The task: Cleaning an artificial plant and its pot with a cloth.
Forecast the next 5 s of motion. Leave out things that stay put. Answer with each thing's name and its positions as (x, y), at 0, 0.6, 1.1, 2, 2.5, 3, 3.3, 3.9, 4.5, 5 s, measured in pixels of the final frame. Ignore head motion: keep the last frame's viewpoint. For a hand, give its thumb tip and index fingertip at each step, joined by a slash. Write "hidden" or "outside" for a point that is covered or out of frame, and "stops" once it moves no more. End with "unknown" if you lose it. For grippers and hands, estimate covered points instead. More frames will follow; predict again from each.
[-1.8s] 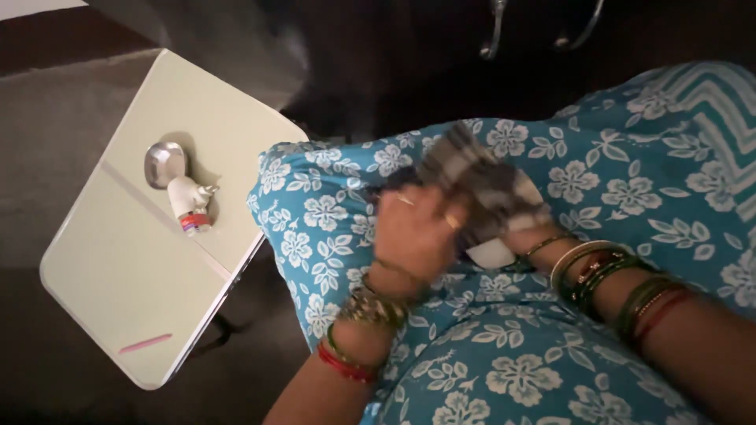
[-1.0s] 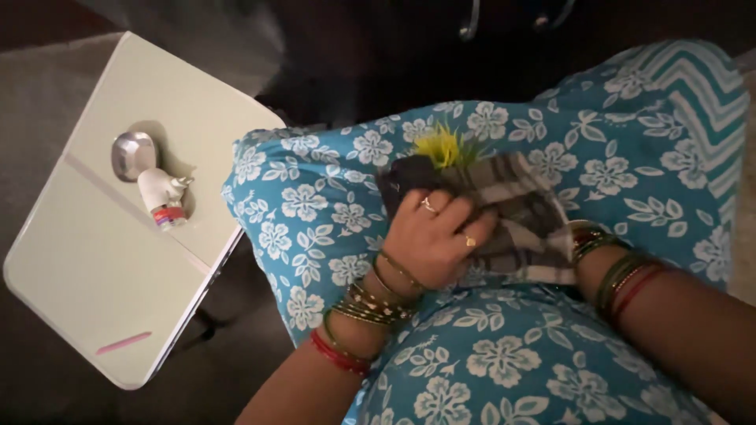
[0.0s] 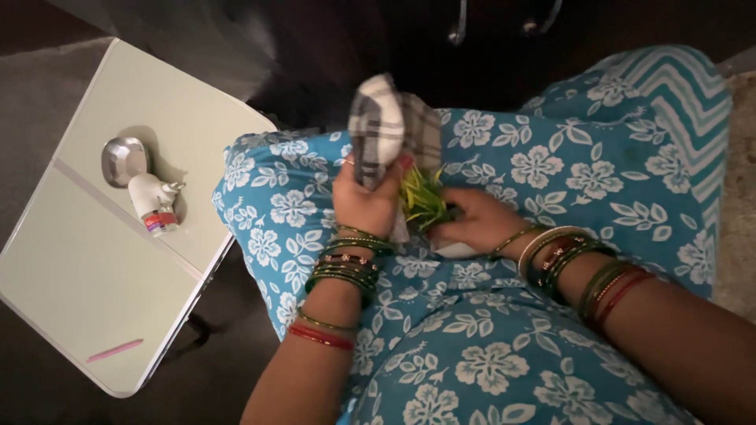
checked cloth: (390, 132) (395, 124) (340, 134) (448, 157) (398, 137) (343, 141) (324, 137) (460, 161) (383, 136) (490, 205)
artificial plant in white pot: (431, 209) (445, 190) (447, 184) (439, 239) (429, 224) (443, 191) (463, 163) (453, 235) (450, 176) (473, 139)
left hand: (403, 161)/(389, 148) (422, 166)/(401, 149) (339, 143)/(323, 137) (418, 186)/(434, 174) (386, 159)/(384, 155) (286, 135)/(314, 114) (247, 143)/(290, 101) (464, 216)/(434, 128) (385, 163)/(377, 148) (462, 231)/(468, 186)
right hand: (434, 235)/(425, 214) (440, 217)/(432, 193) (441, 211)/(439, 192) (460, 261)/(442, 262) (450, 244)/(434, 243) (445, 223)/(436, 213) (454, 185)/(453, 168) (427, 165)/(447, 96) (462, 168)/(445, 165) (498, 183)/(485, 166)

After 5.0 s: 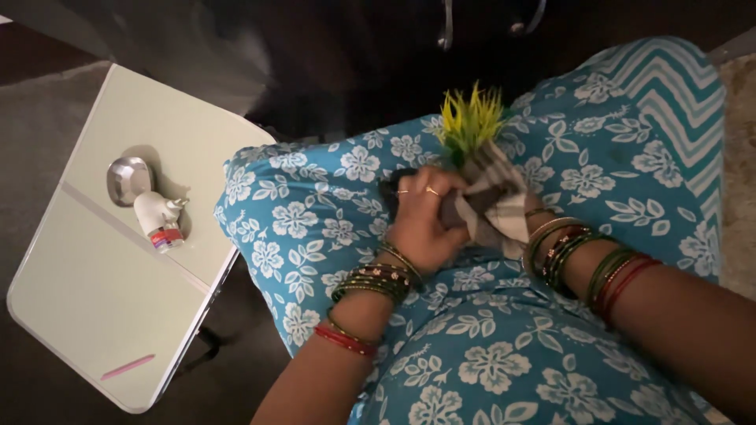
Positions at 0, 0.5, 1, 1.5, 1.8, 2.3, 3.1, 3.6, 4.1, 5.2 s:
checked cloth: (487, 201) (494, 210) (491, 209) (475, 198) (490, 209) (484, 207) (428, 175) (444, 178) (470, 182) (470, 189)
artificial plant in white pot: (470, 136) (472, 146) (466, 143) (455, 142) (452, 147) (452, 147) (482, 157) (481, 145) (465, 122) (439, 137)
left hand: (459, 227)/(464, 182) (459, 233)/(467, 185) (478, 234)/(468, 184) (454, 206)/(452, 177) (467, 227)/(463, 187) (459, 227)/(460, 183) (432, 188)/(427, 176) (453, 198)/(445, 175) (484, 231)/(451, 172) (487, 226)/(454, 172)
right hand: (497, 179)/(484, 162) (501, 170)/(484, 175) (497, 168)/(485, 143) (492, 170)/(478, 156) (472, 192)/(465, 165) (481, 174)/(461, 163) (511, 136)/(462, 145) (489, 148)/(460, 145) (497, 150)/(468, 145) (481, 180)/(467, 170)

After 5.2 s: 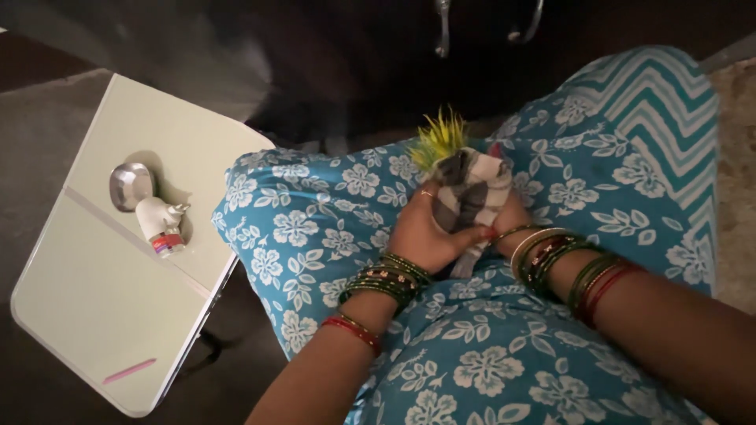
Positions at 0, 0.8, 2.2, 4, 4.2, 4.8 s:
checked cloth: (470, 194) (474, 192) (419, 261) stops
artificial plant in white pot: (441, 144) (452, 138) (466, 178) (441, 197) (446, 191) (461, 162)
small bottle with black cap: hidden hidden hidden hidden (356, 73) (399, 192)
left hand: (488, 230)/(454, 177) (484, 240)/(456, 178) (218, 188)/(220, 178) unknown
right hand: (483, 185)/(469, 176) (502, 148)/(460, 159) (478, 152)/(441, 170) (460, 166)/(418, 190) (462, 161)/(419, 185) (489, 138)/(441, 161)

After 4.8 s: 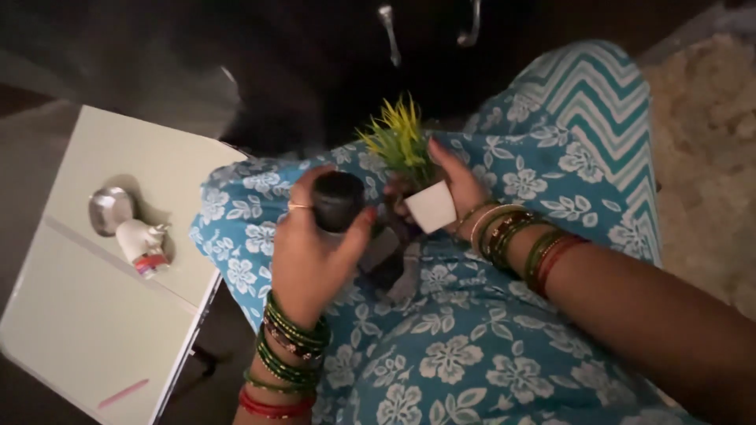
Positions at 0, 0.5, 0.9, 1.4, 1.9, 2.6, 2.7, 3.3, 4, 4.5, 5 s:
checked cloth: (390, 257) (390, 257) (390, 257) (390, 257) (390, 257) (390, 257) (390, 257) (390, 257) (390, 257) (391, 246) (392, 196)
artificial plant in white pot: (413, 168) (415, 178) (410, 180) (408, 183) (409, 182) (407, 181) (406, 181) (407, 183) (409, 190) (422, 178) (425, 177)
small bottle with black cap: (338, 205) (387, 258) (419, 260) (436, 259) (439, 265) (342, 241) (109, 153) outside hidden hidden hidden
left hand: (365, 214)/(313, 157) (404, 259)/(381, 217) (434, 264)/(417, 232) (445, 268)/(430, 238) (453, 278)/(441, 239) (358, 257)/(330, 199) (190, 217)/(61, 153) outside outside (395, 253)/(377, 230) (433, 229)/(430, 204)
right hand: (436, 143)/(394, 168) (439, 146)/(397, 183) (433, 151)/(395, 182) (432, 152)/(394, 185) (431, 151)/(394, 186) (428, 149)/(391, 183) (425, 150)/(389, 180) (427, 157)/(392, 176) (428, 159)/(392, 177) (444, 152)/(407, 175) (451, 155)/(428, 175)

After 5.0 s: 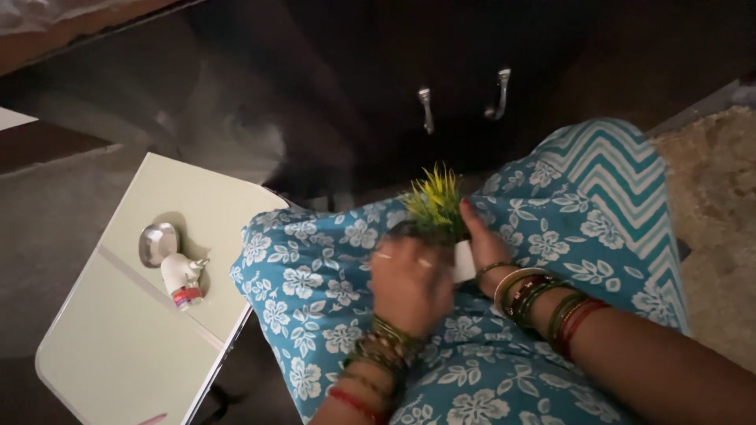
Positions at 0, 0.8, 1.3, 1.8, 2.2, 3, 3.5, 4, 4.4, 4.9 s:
checked cloth: (413, 238) (409, 242) (403, 246) (416, 271) (403, 253) (387, 250) (395, 243) (396, 239) (400, 232) (409, 239)
artificial plant in white pot: (444, 222) (439, 225) (439, 222) (450, 216) (456, 210) (451, 209) (448, 218) (446, 207) (458, 206) (450, 202)
left hand: (452, 273)/(451, 249) (452, 273)/(450, 254) (457, 289)/(456, 267) (418, 277)/(409, 263) (360, 282)/(360, 275) (369, 251)/(364, 249) (464, 282)/(455, 249) (472, 281)/(460, 247) (458, 279)/(446, 253) (407, 245)/(399, 231)
right hand: (470, 203)/(447, 219) (464, 204)/(434, 216) (468, 199)/(434, 216) (478, 190)/(439, 210) (484, 189)/(441, 207) (481, 190)/(443, 203) (472, 200)/(444, 205) (474, 196)/(449, 198) (485, 189)/(454, 192) (469, 193)/(450, 194)

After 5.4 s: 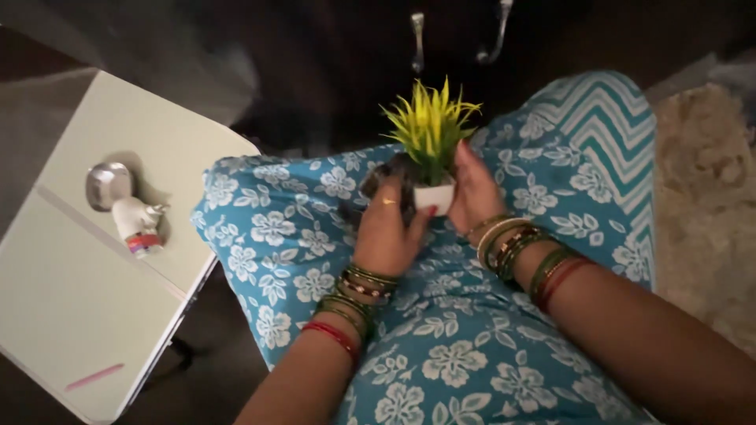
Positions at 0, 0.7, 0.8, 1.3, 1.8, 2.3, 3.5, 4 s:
checked cloth: (384, 184) (405, 187) (404, 178) (398, 185) (392, 186) (400, 182) (393, 174) (402, 177)
artificial plant in white pot: (432, 151) (435, 153) (437, 149) (445, 143) (445, 148) (453, 140) (454, 146) (459, 146)
left hand: (430, 208)/(403, 171) (417, 215)/(414, 196) (429, 222)/(432, 201) (432, 224)/(444, 202) (432, 225)/(444, 194) (432, 221)/(440, 189) (415, 208)/(424, 172) (429, 224)/(440, 180)
right hand: (463, 141)/(431, 136) (470, 148)/(440, 150) (471, 146)/(438, 150) (466, 143)/(436, 147) (467, 149)/(443, 155) (470, 149)/(445, 151) (457, 157)/(440, 162) (464, 155)/(450, 162)

